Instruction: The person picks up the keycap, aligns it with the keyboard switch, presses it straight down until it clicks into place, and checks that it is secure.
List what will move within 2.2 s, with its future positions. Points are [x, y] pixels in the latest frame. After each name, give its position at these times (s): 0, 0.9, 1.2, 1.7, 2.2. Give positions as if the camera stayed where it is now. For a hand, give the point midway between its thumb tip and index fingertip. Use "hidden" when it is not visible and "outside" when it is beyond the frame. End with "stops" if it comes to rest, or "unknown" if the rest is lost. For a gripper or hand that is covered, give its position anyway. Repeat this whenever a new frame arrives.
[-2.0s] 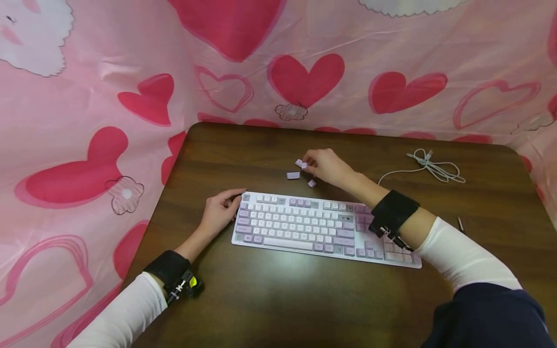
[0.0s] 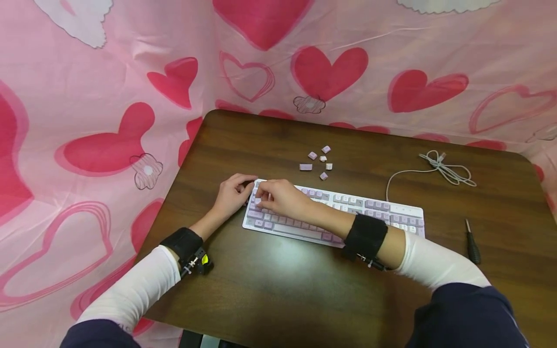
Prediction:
small purple keycap: hidden [252, 210] [252, 212] [258, 182] [257, 182]

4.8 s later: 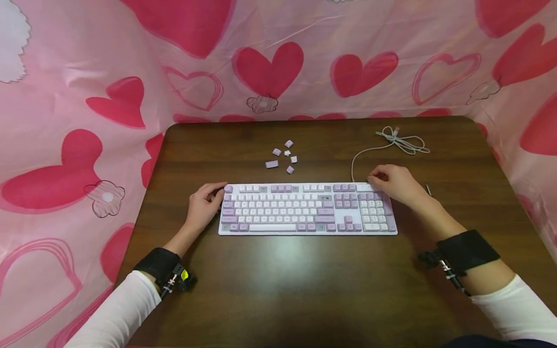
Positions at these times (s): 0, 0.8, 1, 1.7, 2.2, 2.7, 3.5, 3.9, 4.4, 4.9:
wide purple keycap: [272, 164] [272, 164] [272, 164] [277, 166] [317, 183] [325, 197] stops
right hand: [371, 179] [286, 165] [275, 165] [278, 169] [318, 185] [327, 198] stops

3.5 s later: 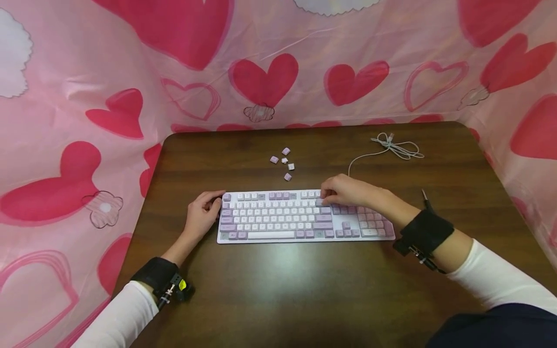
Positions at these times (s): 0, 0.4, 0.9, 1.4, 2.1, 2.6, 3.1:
right hand: [323, 204] [322, 205] [323, 206] [324, 206] [323, 195] [312, 172] [294, 155]

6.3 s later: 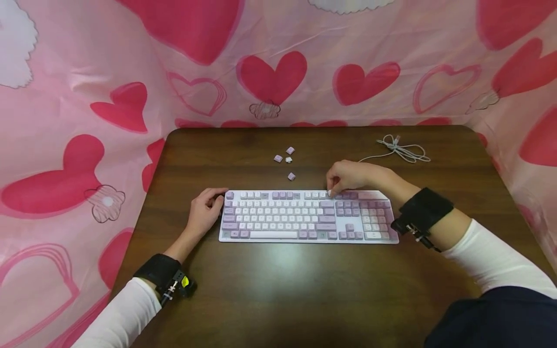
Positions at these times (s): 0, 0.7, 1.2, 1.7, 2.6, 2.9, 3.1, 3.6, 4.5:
right hand: [332, 196] [330, 196] [329, 197] [329, 197] [320, 186] [307, 167] [297, 159] [287, 161] [290, 163]

